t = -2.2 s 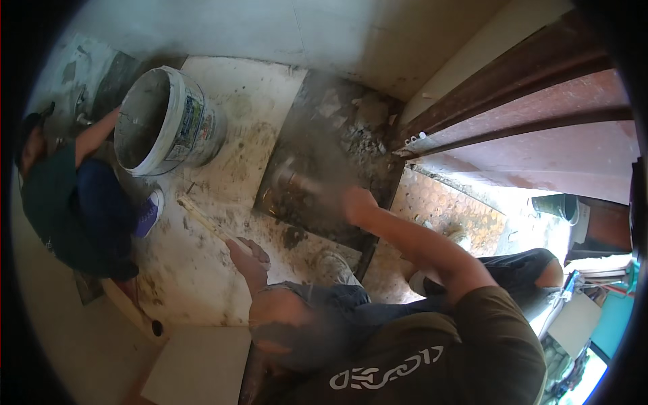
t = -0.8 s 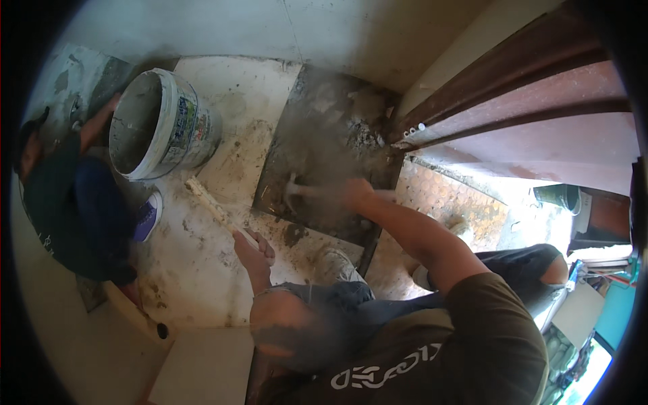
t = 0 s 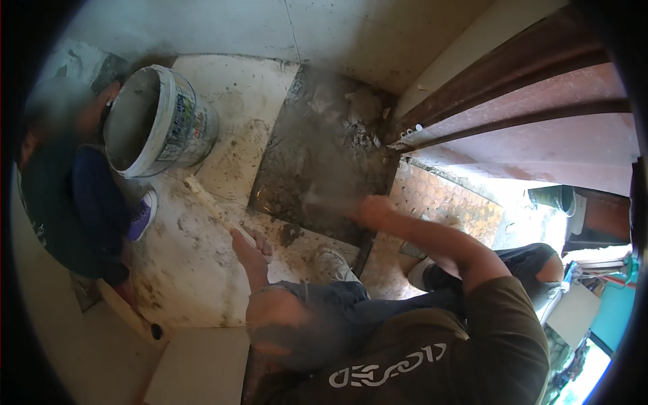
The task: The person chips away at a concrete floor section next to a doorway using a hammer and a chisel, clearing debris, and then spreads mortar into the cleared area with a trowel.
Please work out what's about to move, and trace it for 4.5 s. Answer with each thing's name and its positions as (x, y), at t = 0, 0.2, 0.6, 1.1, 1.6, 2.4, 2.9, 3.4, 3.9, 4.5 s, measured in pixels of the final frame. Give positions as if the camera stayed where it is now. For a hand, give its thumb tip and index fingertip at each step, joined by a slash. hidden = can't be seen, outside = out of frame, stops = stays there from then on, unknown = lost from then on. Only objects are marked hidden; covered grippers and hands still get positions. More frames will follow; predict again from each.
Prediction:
claw hammer with wooden handle: (346, 206) (348, 224) (338, 199) (344, 172) (340, 209) (357, 223) (342, 238) (368, 204) (342, 182) (348, 198)
pale wooden stick with nail: (220, 211) (224, 213) (220, 211) (218, 212) (218, 217) (217, 221) (215, 220) (216, 216) (213, 225) (217, 221)
right hand: (347, 219)/(359, 208) (355, 226)/(360, 216) (346, 213)/(356, 208) (345, 183)/(359, 182) (344, 209)/(356, 203) (362, 235)/(376, 219) (355, 240)/(362, 224) (361, 221)/(376, 204) (345, 198)/(363, 188) (351, 212)/(367, 214)

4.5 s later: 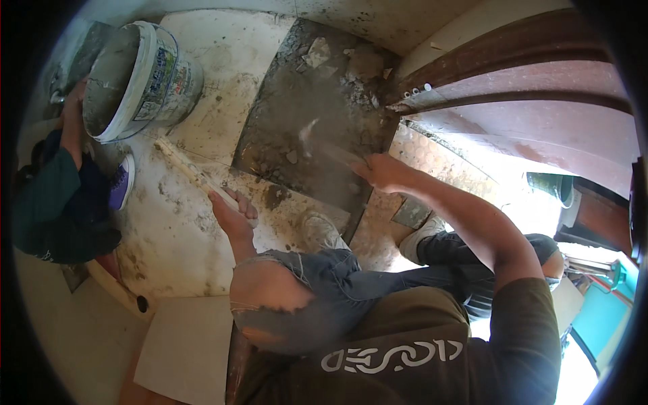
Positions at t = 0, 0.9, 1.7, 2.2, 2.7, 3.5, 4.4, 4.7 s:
claw hammer with wooden handle: (346, 158) (347, 188) (313, 176) (338, 194) (285, 176) (356, 123) (386, 159) (381, 148)
pale wooden stick with nail: (200, 179) (202, 177) (204, 180) (202, 184) (201, 183) (230, 163) (250, 159) (237, 163)
left hand: (207, 192)/(230, 195) (204, 191)/(230, 193) (210, 194)/(235, 197) (207, 195)/(231, 198) (206, 194)/(230, 196) (237, 181)/(250, 191) (250, 174)/(262, 187) (242, 170)/(256, 183)
right hand: (349, 174)/(366, 178) (350, 194)/(348, 189) (313, 185)/(321, 179) (351, 200)/(366, 190) (291, 185)/(302, 177) (360, 152)/(372, 141) (379, 181)/(389, 184) (380, 168)/(385, 170)

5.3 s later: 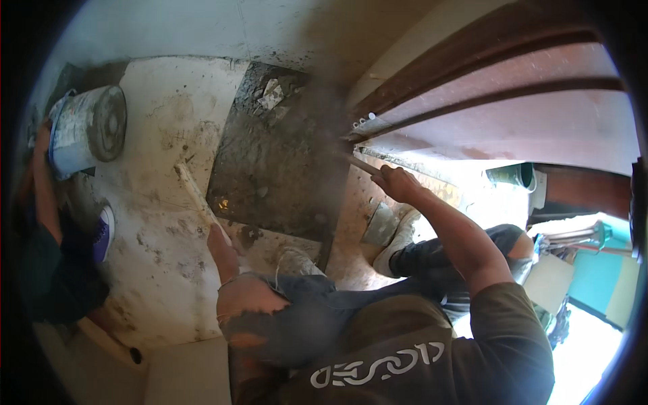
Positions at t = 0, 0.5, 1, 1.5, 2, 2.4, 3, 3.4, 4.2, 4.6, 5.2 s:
claw hammer with wooden handle: (369, 169) (358, 173) (361, 178) (364, 210) (368, 198) (374, 196) (364, 172) (356, 174) (348, 187) (345, 187) (322, 161)
pale wooden stick with nail: (204, 207) (200, 218) (196, 219) (194, 217) (198, 212) (196, 216) (204, 209) (203, 211) (242, 137) (245, 124) (240, 126)
left hand: (209, 221)/(225, 229) (204, 231)/(223, 237) (201, 232)/(220, 238) (199, 230)/(219, 235) (202, 228)/(222, 234) (200, 230)/(221, 235) (211, 223)/(231, 230) (211, 226)/(225, 234) (245, 157)/(237, 158) (247, 139)/(241, 145) (238, 147)/(228, 146)
right hand: (375, 176)/(386, 175) (369, 181)/(380, 177) (370, 185)/(383, 182) (369, 214)/(378, 205) (370, 207)/(379, 195) (378, 204)/(387, 194) (369, 178)/(387, 185) (357, 187)/(373, 189) (353, 197)/(359, 209) (349, 197)/(356, 209) (324, 176)/(333, 180)

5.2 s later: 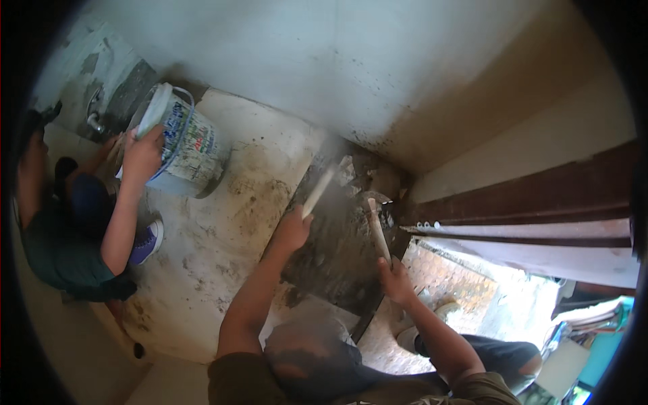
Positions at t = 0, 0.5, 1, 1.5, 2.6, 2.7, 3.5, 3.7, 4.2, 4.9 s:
claw hammer with wooden handle: (382, 246) (388, 210) (362, 190) (366, 188) (374, 234) (376, 230) (363, 190) (348, 191) (350, 188) (353, 260)
pale wooden stick with nail: (315, 197) (319, 195) (330, 192) (332, 193) (320, 183) (322, 185) (313, 191) (311, 191) (313, 191) (309, 179)
left hand: (310, 216)/(300, 212) (321, 210)/(311, 214) (336, 207)/(333, 215) (338, 207)/(336, 217) (319, 194)/(309, 197) (322, 199)/(312, 203) (315, 204)/(310, 213) (312, 199)/(309, 212) (306, 198)/(303, 215) (315, 197)/(308, 199)
right hand: (382, 260)/(387, 264) (387, 221)/(391, 238) (361, 203)/(372, 202) (362, 202)/(374, 200) (373, 247)/(377, 259) (375, 242)/(381, 255) (359, 202)/(365, 207) (344, 196)/(354, 200) (338, 191)/(347, 193) (350, 273)/(354, 278)

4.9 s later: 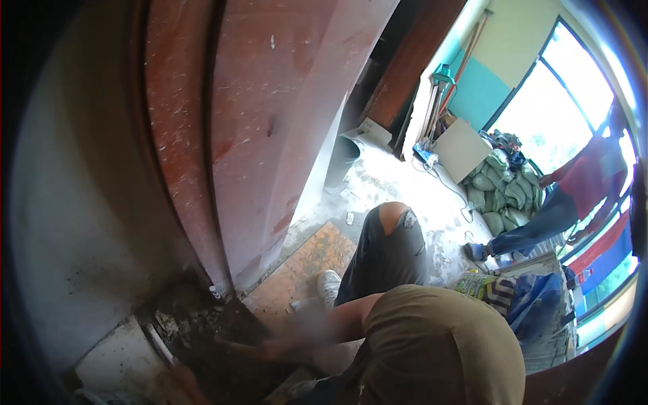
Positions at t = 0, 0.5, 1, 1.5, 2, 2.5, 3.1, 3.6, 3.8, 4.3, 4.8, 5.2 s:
claw hammer with wooden handle: (246, 349) (258, 336) (242, 337) (221, 333) (219, 335) (213, 332) (179, 327) (179, 321) (176, 327) (174, 328) (176, 326) (178, 323)
pale wooden stick with nail: (163, 349) (164, 332) (168, 345) (167, 349) (168, 350) (169, 352) (169, 351) (171, 350) (170, 355) (171, 354) (171, 353) (180, 354)
right hand: (256, 358)/(265, 354) (268, 351)/(278, 349) (250, 345)/(264, 346) (224, 340)/(239, 341) (224, 341)/(238, 342) (220, 341)/(234, 341) (185, 337)/(196, 334) (185, 334)/(196, 327) (184, 337)/(195, 328) (181, 338)/(191, 329) (184, 338)/(194, 329) (185, 332)/(196, 323)

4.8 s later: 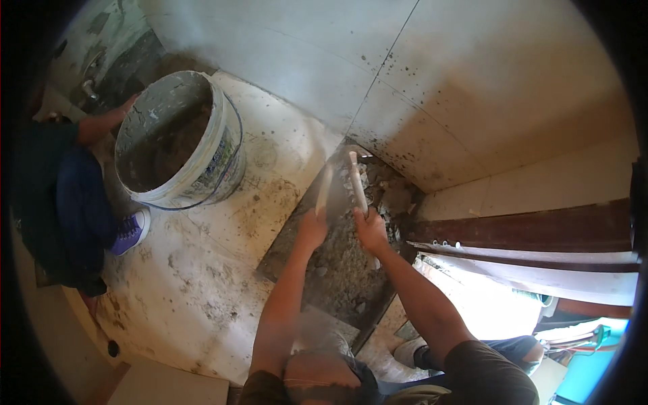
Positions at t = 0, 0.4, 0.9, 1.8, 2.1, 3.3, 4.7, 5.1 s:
claw hammer with wooden handle: (360, 197) (365, 199) (377, 209) (370, 197) (372, 193) (378, 230) hidden hidden
pale wooden stick with nail: (323, 196) (328, 208) (329, 194) (332, 189) (337, 187) (323, 208) hidden hidden
left hand: (322, 209)/(320, 218) (330, 217)/(323, 222) (328, 205)/(320, 210) (333, 204)/(326, 211) (336, 201)/(330, 209) (330, 226)/(315, 225) (386, 169)/(381, 167) (385, 196)/(382, 194)
right hand: (354, 211)/(362, 216) (362, 211)/(371, 218) (370, 217)/(372, 229) (363, 207)/(367, 219) (361, 195)/(361, 207) (405, 234)/(406, 235) (518, 300)/(522, 294) (413, 293)/(412, 281)

